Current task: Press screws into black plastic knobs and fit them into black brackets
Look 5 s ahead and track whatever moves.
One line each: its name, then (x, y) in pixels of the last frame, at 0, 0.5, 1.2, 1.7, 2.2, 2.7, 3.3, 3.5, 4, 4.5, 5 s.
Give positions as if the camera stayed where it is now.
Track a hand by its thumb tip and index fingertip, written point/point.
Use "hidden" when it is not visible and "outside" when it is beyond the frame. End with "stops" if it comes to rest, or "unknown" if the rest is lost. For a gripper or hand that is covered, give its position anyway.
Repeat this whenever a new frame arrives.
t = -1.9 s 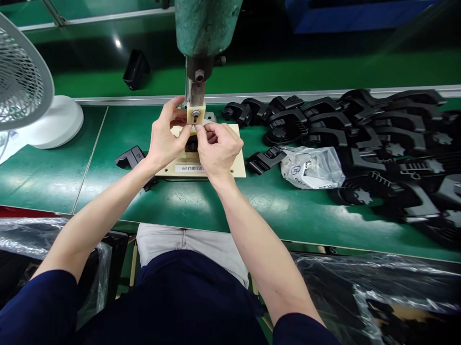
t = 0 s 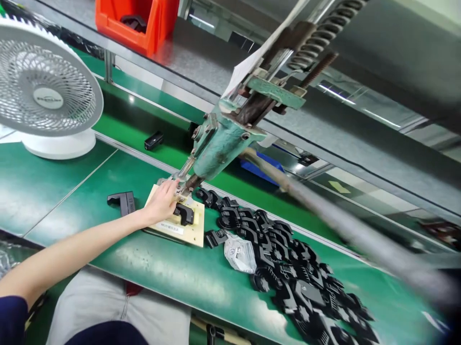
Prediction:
black plastic knob arm: (184, 213) (184, 213) (182, 209) (168, 240) (170, 286) (252, 294) stops
small flat black plastic piece: (215, 238) (215, 238) (215, 238) (215, 238) (215, 238) (215, 238) (215, 238) (215, 238) (215, 238) (212, 238) (207, 261)
left hand: (172, 199)/(179, 179) (143, 236)/(152, 225) (139, 249)/(145, 244) (145, 252)/(150, 231) (166, 284)/(172, 267) (160, 273)/(162, 267) (155, 250)/(158, 249) (155, 249)/(159, 250) (154, 246)/(159, 242) (154, 249)/(157, 244) (154, 249)/(156, 245)

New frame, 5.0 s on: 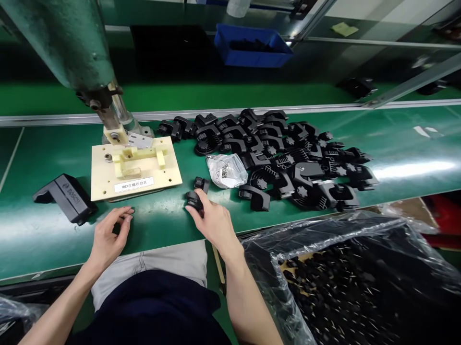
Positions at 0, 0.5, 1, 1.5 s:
small flat black plastic piece: (197, 194) (189, 154) stops
left hand: (128, 216)/(131, 209) (128, 215)/(131, 208) (159, 217)/(166, 214) (190, 230)/(188, 233)
right hand: (188, 206)/(193, 188) (196, 188)/(188, 176) (184, 189)/(182, 185) (181, 187)/(181, 184)

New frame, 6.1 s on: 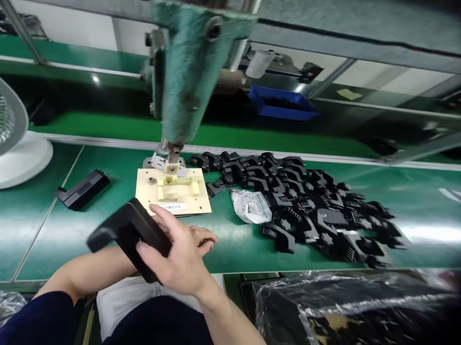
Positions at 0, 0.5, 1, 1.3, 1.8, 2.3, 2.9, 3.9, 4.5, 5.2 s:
black plastic knob arm: (279, 237) (279, 237) (279, 237) (279, 237) (279, 237) (279, 237) (279, 237) (245, 257) (235, 248) (179, 274)
black plastic bracket: (133, 238) (236, 276) (192, 272) (156, 238) (180, 264) (211, 263) (192, 265) (165, 288) (164, 286) (151, 270)
right hand: (139, 241)/(145, 203) (229, 255)/(210, 257) (188, 261)/(176, 284) (173, 274)/(168, 291) (190, 275)/(184, 247) (220, 271)/(210, 250) (200, 290)/(205, 253) (254, 257)/(254, 238) (231, 249)/(235, 236) (185, 286)/(178, 279)

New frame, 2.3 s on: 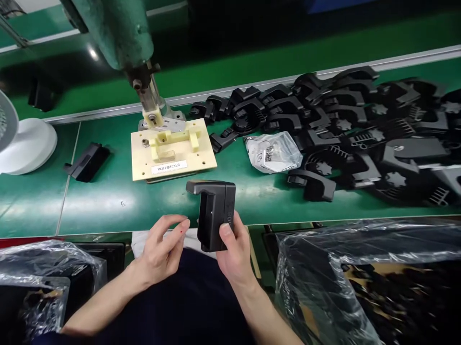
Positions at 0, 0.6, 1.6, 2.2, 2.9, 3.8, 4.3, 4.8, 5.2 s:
black plastic knob arm: (312, 184) (312, 184) (269, 209) (254, 200) (187, 227) (172, 219) (167, 229) (176, 223) (175, 199)
black plastic bracket: (215, 215) (192, 218) (170, 238) (169, 237) (155, 224) (153, 230) (149, 231) (153, 235) (146, 216)
left hand: (178, 234)/(189, 221) (179, 236)/(177, 212) (166, 224)/(177, 222) (167, 224)/(179, 225) (155, 213)/(160, 214) (150, 213)/(152, 223) (148, 213)/(150, 232) (152, 220)/(156, 230) (141, 210)/(149, 213)
right hand: (223, 220)/(216, 203) (197, 238)/(206, 205) (278, 207)/(278, 186) (245, 200)/(253, 187) (190, 236)/(182, 231) (193, 220)/(189, 228) (179, 235)/(182, 239) (165, 231)/(171, 217) (153, 246)/(157, 214)

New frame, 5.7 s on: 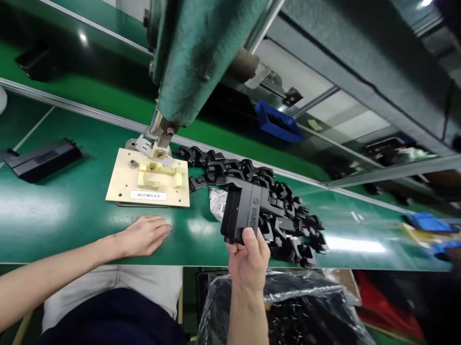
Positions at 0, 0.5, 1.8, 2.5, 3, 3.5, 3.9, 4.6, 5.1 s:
black plastic knob arm: (272, 205) hidden (231, 128) (231, 128) (231, 128) (231, 128) (231, 128) (231, 128) hidden
black plastic knob arm: (248, 219) (248, 219) (248, 219) (248, 219) (248, 219) (249, 218) (221, 240) (140, 271) (117, 263)
black plastic bracket: (243, 212) (225, 143) (221, 129) stops
black plastic bracket: (43, 160) (43, 160) (56, 157) (76, 272) (127, 239) (99, 266) (120, 272) (110, 272) (102, 272)
left hand: (165, 236)/(170, 234) (173, 228)/(173, 229) (67, 161)/(63, 141) unknown
right hand: (241, 224)/(235, 223) (221, 132)/(224, 142) (198, 231)/(192, 231) (107, 285)/(118, 258) (129, 283)/(150, 248) (251, 225)/(254, 218) (228, 244)/(231, 246) (155, 277)/(155, 271) (145, 277)/(138, 278)

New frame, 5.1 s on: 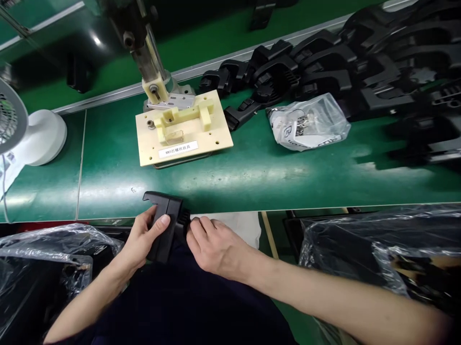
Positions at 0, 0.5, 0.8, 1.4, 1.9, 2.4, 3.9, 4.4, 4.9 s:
black plastic knob arm: (185, 222) (173, 230) (173, 244) (188, 198) outside outside hidden outside outside
black plastic bracket: (163, 227) (156, 231) (148, 219) (153, 212) (322, 127) (227, 30) hidden (227, 5) (227, 5)
black plastic bracket: (78, 74) (78, 74) (78, 74) (78, 74) (78, 74) (78, 74) (84, 70) (112, 127) (154, 212)
black plastic knob arm: outside outside outside outside outside outside outside outside (426, 143)
left hand: (172, 213)/(171, 213) (157, 207)/(156, 216) (155, 218)/(150, 219) (147, 201)/(157, 200) (147, 184)/(144, 167) (117, 154)/(113, 148) (101, 85)/(89, 89) unknown
right hand: (198, 230)/(195, 232) (182, 237)/(187, 236) (174, 250)/(179, 245) (176, 212)/(180, 187) (296, 165)/(294, 158) (234, 23)/(232, 33) (283, 189)/(271, 184) (398, 165)/(381, 157) (439, 158)/(446, 131)

